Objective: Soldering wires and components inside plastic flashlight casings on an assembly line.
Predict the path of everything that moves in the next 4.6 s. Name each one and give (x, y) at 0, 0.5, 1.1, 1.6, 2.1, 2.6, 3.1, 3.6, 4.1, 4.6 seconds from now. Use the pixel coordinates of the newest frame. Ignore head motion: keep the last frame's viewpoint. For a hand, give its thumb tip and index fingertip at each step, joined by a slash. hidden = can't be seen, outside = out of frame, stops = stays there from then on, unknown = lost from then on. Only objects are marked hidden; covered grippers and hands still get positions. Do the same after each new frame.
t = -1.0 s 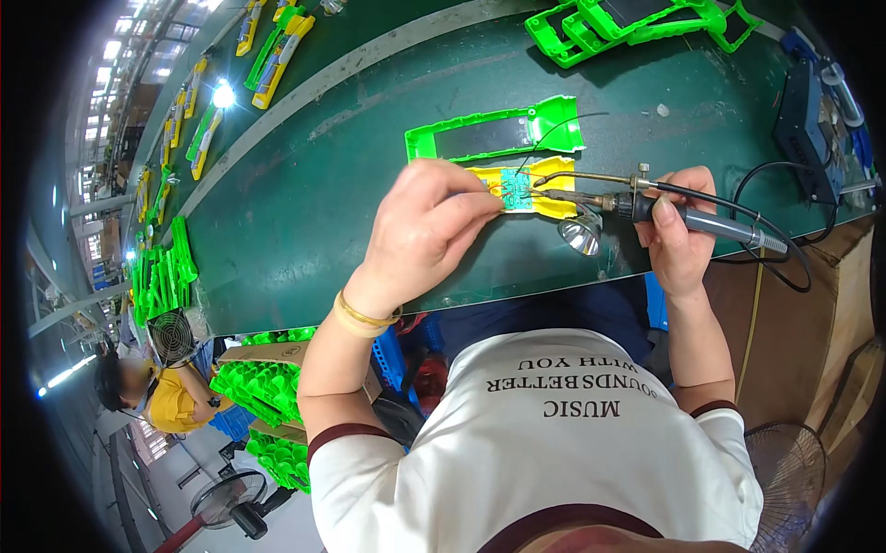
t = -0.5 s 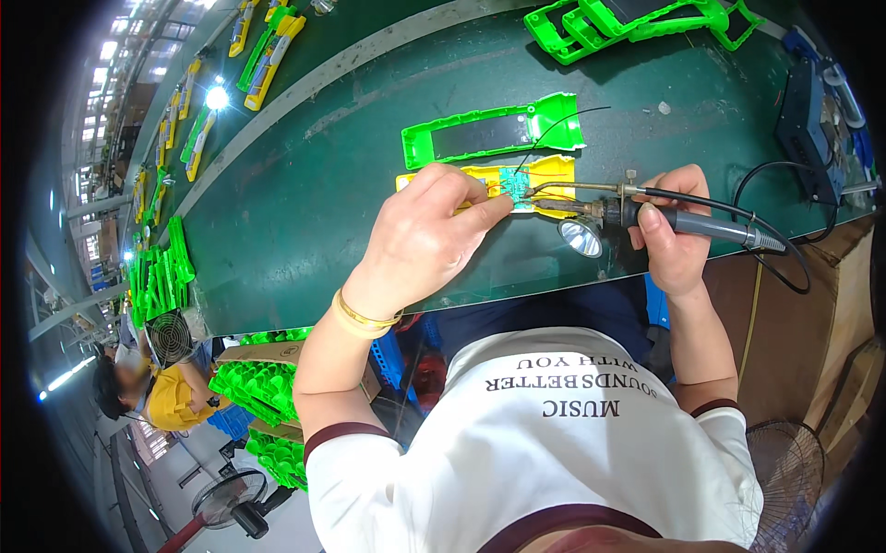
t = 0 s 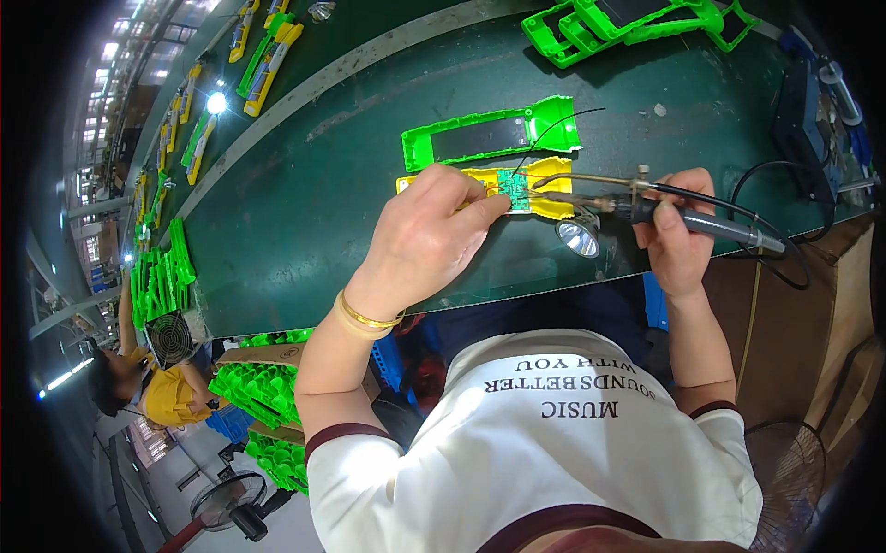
grey soldering iron with solder feed tube: (660, 213) (708, 188) (713, 198) (670, 200) (650, 207) (680, 180) (654, 171) (648, 165) (631, 170) (578, 178)
yellow flashlight casing with circuit board: (493, 187) (502, 184) (502, 184) (485, 216) (487, 219) (482, 210) (474, 222) stops
green flashlight casing with solar panel: (491, 135) (507, 123) (496, 131) (509, 164) (513, 169) (512, 161) (517, 174) (513, 172) (513, 171) (493, 164)
left hand: (478, 218)/(498, 203) (540, 136)/(534, 100) (516, 141)/(511, 135) (515, 182)/(516, 174) (512, 187)/(520, 181) (510, 180)/(515, 173) (523, 200)/(526, 196) (482, 198)/(484, 177) (435, 174)/(441, 164) (440, 168)/(441, 159)
right hand: (661, 210)/(669, 194) (738, 194)/(726, 178) (738, 197)/(721, 189) (677, 193)/(685, 183) (631, 201)/(650, 192) (693, 181)/(692, 166) (643, 160)/(644, 147) (642, 155)/(643, 141) (621, 167)/(638, 147) (554, 177)/(576, 164)

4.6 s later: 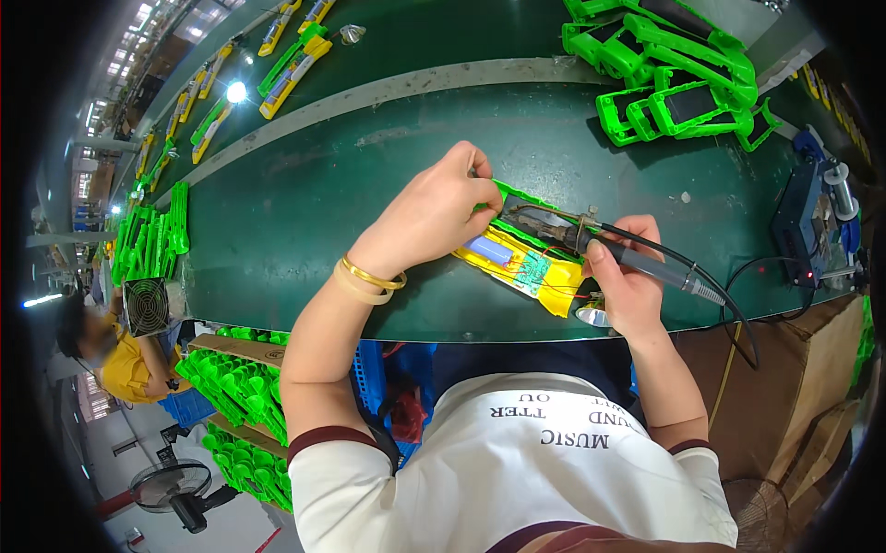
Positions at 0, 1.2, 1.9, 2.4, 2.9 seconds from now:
grey soldering iron with solder feed tube: (609, 250) (793, 190) (731, 283) (709, 251) (706, 255)
yellow flashlight casing with circuit board: (515, 264) (515, 264) (515, 264) (517, 278) (367, 59)
green flashlight casing with solar panel: (534, 221) (546, 238) (548, 232) (519, 250) (376, 42)
green flashlight casing with solar panel: (692, 104) (725, 118) (622, 190) stops
left hand: (486, 213)/(489, 205) (482, 224)/(488, 220) (500, 195)/(511, 174) (459, 278)/(479, 252) (371, 38)/(370, 4)
right hand: (590, 246)/(609, 237) (809, 226)/(801, 160) (739, 309)/(737, 256) (718, 276)/(714, 233) (720, 285)/(712, 242)

